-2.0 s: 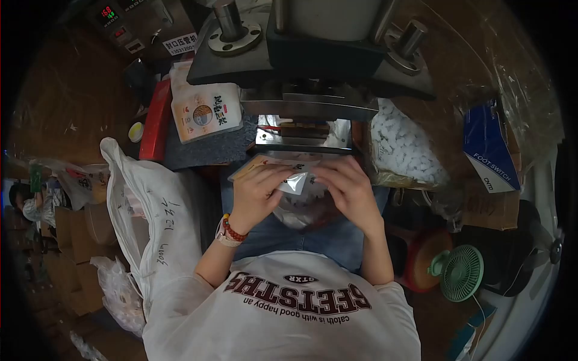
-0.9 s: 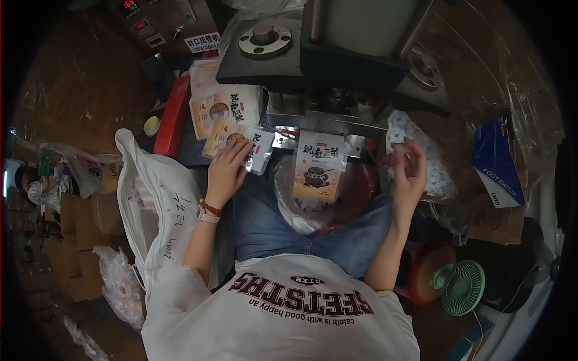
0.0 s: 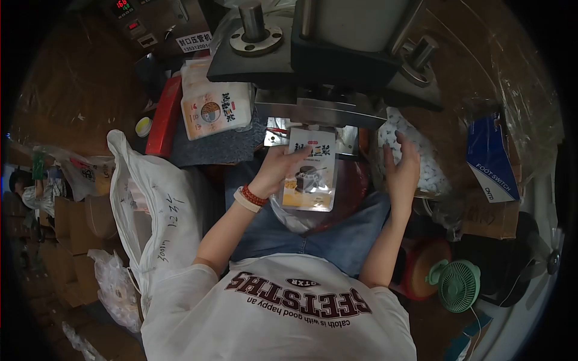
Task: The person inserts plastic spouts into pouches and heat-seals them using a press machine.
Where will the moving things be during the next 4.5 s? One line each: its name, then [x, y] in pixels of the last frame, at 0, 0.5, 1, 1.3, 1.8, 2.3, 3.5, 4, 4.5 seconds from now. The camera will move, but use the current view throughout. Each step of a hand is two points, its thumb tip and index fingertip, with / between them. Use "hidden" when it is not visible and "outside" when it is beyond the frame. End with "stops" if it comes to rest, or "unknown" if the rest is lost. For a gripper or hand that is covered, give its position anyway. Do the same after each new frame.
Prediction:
printed pouch: [218, 110] [224, 125] [252, 172] [268, 177] [299, 189] [310, 169] hidden hidden hidden
printed pouch: hidden hidden [217, 115] [217, 115] [217, 115] [217, 115] [291, 186] [310, 170] [312, 163]
printed pouch: hidden hidden hidden hidden hidden hidden [218, 112] [218, 112] [228, 146]
white plastic spout: hidden [397, 143] [290, 175] [300, 177] [318, 182] [313, 127] hidden hidden hidden
left hand: [309, 148]/[314, 153] [244, 154]/[233, 125] [254, 185]/[262, 173] [280, 188]/[288, 177] [293, 195]/[298, 185] [304, 146]/[308, 151] [293, 197]/[296, 189] [309, 144]/[314, 148] [236, 170]/[244, 149]
right hand: [392, 147]/[397, 135] [391, 147]/[398, 139] [302, 185]/[293, 168] [332, 191]/[319, 168] [324, 191]/[321, 174] [394, 143]/[398, 135] [321, 181]/[315, 160] [386, 153]/[392, 144] [386, 149]/[388, 143]

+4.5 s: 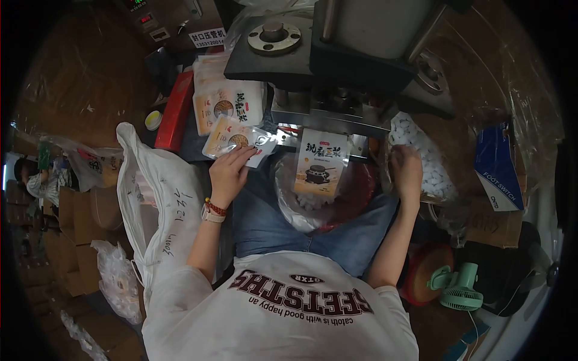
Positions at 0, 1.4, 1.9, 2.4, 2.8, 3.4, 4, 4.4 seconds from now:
printed pouch: [239, 143] [317, 161] [317, 161] hidden hidden hidden hidden hidden
printed pouch: [228, 106] [228, 106] [247, 157] [320, 187] [319, 170] [303, 179] [303, 179] hidden
printed pouch: hidden hidden [228, 109] [228, 109] [228, 109] [236, 142] [241, 152] [284, 171]
white plastic spout: hidden [399, 146] [330, 176] [329, 154] hidden hidden hidden hidden
white plastic spout: hidden hidden hidden hidden hidden [401, 144] [396, 157] [341, 182]
left hand: [246, 168]/[254, 147] [297, 138]/[295, 133] [247, 174]/[258, 157] [316, 180]/[318, 183] [320, 153]/[322, 151] [248, 164]/[251, 145] [246, 168]/[252, 156] [270, 186]/[284, 172]
right hand: [395, 153]/[398, 146] [399, 154]/[404, 144] [319, 184]/[328, 170] [337, 167]/[351, 149] [393, 155]/[400, 143] [396, 150]/[401, 141] [387, 164]/[392, 154] [334, 198]/[339, 178]

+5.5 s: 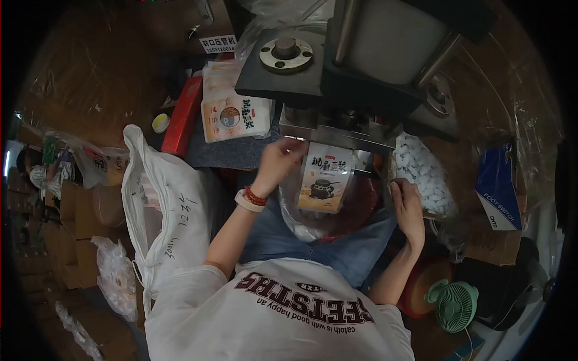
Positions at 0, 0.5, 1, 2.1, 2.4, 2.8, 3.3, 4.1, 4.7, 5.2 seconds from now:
printed pouch: [236, 116] [246, 153] [264, 162] [327, 178] [327, 178] hidden hidden hidden hidden hidden
printed pouch: hidden [245, 131] [245, 131] [245, 134] [255, 163] [300, 204] [309, 203] [325, 176] hidden hidden
printed pouch: hidden hidden hidden hidden [238, 119] [238, 119] [238, 119] [236, 119] [273, 187] [324, 182]
white plastic spout: hidden hidden hidden hidden [375, 176] [325, 206] [338, 201] [335, 180] [332, 165] hidden
left hand: [305, 150]/[303, 145] [250, 174]/[257, 160] [260, 181]/[268, 166] [278, 149]/[263, 120] [250, 182]/[259, 166] [288, 206]/[303, 193] [308, 206]/[318, 196] [266, 136]/[248, 113] [269, 198]/[288, 184] [324, 158]/[328, 164]
right hand: [394, 184]/[395, 183] [394, 190]/[392, 182] [380, 205]/[386, 191] [401, 171]/[405, 165] [382, 186]/[385, 180] [338, 217]/[335, 204] [348, 210]/[344, 202] [403, 176]/[408, 167] [320, 206]/[315, 191] [411, 163]/[415, 152]

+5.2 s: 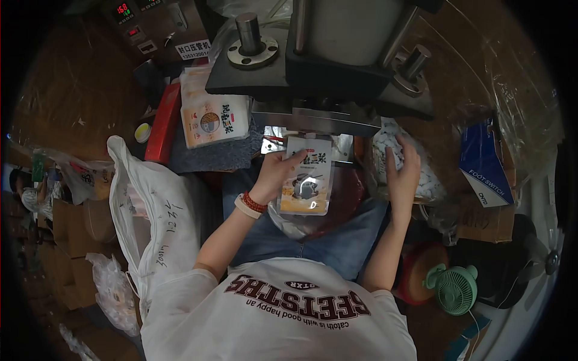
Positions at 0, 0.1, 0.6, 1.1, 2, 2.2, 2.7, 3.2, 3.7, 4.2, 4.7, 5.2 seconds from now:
printed pouch: [216, 122] [216, 122] [225, 154] [285, 205] [305, 175] [305, 173] [305, 170] hidden hidden hidden hidden hidden
printed pouch: hidden hidden [215, 120] [215, 120] [215, 120] [215, 120] [238, 164] [284, 189] [299, 197] [307, 178] [305, 171] hidden
printed pouch: hidden hidden hidden hidden hidden hidden [215, 119] [215, 119] [215, 119] [215, 119] [229, 151] [221, 153]
white plastic spout: hidden hidden [397, 156] [307, 196] hidden hidden hidden hidden hidden hidden hidden hidden
white plastic spout: hidden hidden hidden hidden hidden hidden [304, 180] [330, 177] [318, 167] hidden hidden hidden
white plastic spout: hidden hidden hidden hidden hidden hidden hidden hidden hidden hidden [386, 170] [256, 227]
left hand: [303, 152]/[308, 158] [304, 153]/[308, 159] [235, 179]/[240, 158] [283, 201]/[294, 191] [305, 152]/[310, 153] [287, 148]/[286, 145] [240, 179]/[246, 166] [280, 196]/[289, 183] [297, 196]/[298, 189] [304, 155]/[305, 162] [248, 175]/[247, 154] [234, 176]/[237, 163]
right hand: [392, 149]/[395, 138] [384, 153]/[388, 139] [386, 155]/[394, 140] [306, 207]/[309, 184] [379, 163]/[384, 157] [381, 160]/[385, 153] [303, 190]/[304, 171] [325, 188]/[325, 176] [319, 183]/[322, 164] [380, 154]/[384, 138] [387, 169]/[397, 158] [278, 215]/[279, 201]

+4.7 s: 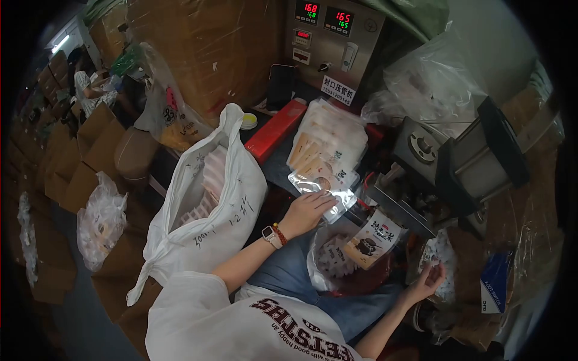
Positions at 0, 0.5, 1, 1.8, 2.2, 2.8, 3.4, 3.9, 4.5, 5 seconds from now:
printed pouch: [322, 190] [321, 189] [355, 274] [346, 277] [381, 258] [395, 243] [395, 243] hidden hidden hidden
printed pouch: hidden hidden [330, 175] [330, 175] [330, 175] [334, 178] [349, 245] [377, 243] [380, 241] hidden
printed pouch: hidden hidden hidden hidden hidden hidden [342, 167] [342, 167] [334, 202] [367, 239]
white plastic spout: [434, 264] [353, 264] [379, 282] [369, 250] [397, 228] [395, 231] [393, 234] hidden hidden hidden
white plastic spout: hidden hidden hidden hidden hidden [382, 284] [373, 257] hidden hidden hidden
white plastic spout: hidden hidden hidden hidden hidden hidden hidden hidden [367, 274] [388, 271]
left hand: [325, 219]/[336, 203] [316, 213]/[326, 204] [340, 263]/[354, 259] [345, 267]/[335, 272] [372, 240]/[370, 245] [360, 202]/[358, 177] [336, 248]/[357, 244] [382, 226]/[381, 229] [312, 215]/[329, 204] [338, 248]/[359, 242]
right hand: [430, 264]/[439, 260] [350, 264]/[360, 253] [366, 282]/[373, 274] [422, 248]/[428, 242] [432, 246]/[432, 246] [384, 289]/[384, 277] [370, 268]/[378, 256] [427, 290]/[418, 290] [367, 278]/[369, 267] [378, 271]/[386, 267]

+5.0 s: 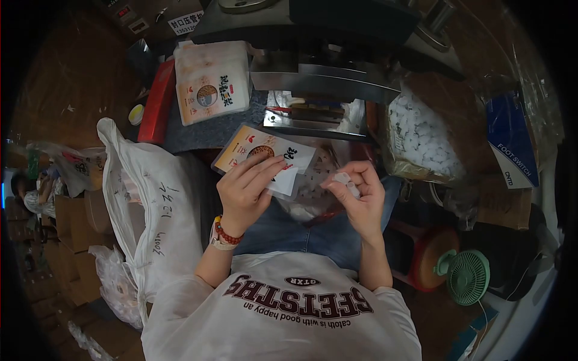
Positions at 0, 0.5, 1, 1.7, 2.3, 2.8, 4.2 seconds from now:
printed pouch: [264, 161] [304, 174] [315, 148] [314, 135] hidden hidden hidden
printed pouch: [213, 94] [213, 94] [213, 94] [256, 152] [316, 148] [318, 143] hidden
printed pouch: hidden hidden hidden [213, 93] [213, 93] [226, 123] [316, 147]
white plastic spout: [341, 179] [321, 171] [320, 145] [318, 108] hidden hidden hidden
white plastic spout: [353, 190] [364, 182] [374, 174] hidden hidden hidden hidden
left hand: [264, 181]/[281, 162] [301, 185]/[305, 175] [311, 120]/[317, 124] [256, 169]/[269, 151] [311, 123]/[316, 128] [236, 149]/[240, 123] [310, 120]/[316, 125]
right hand: [325, 186]/[337, 175] [326, 177]/[335, 145] [378, 171]/[363, 159] [306, 175]/[299, 158] [406, 128]/[412, 115] [400, 138]/[408, 124] [397, 137]/[401, 132]

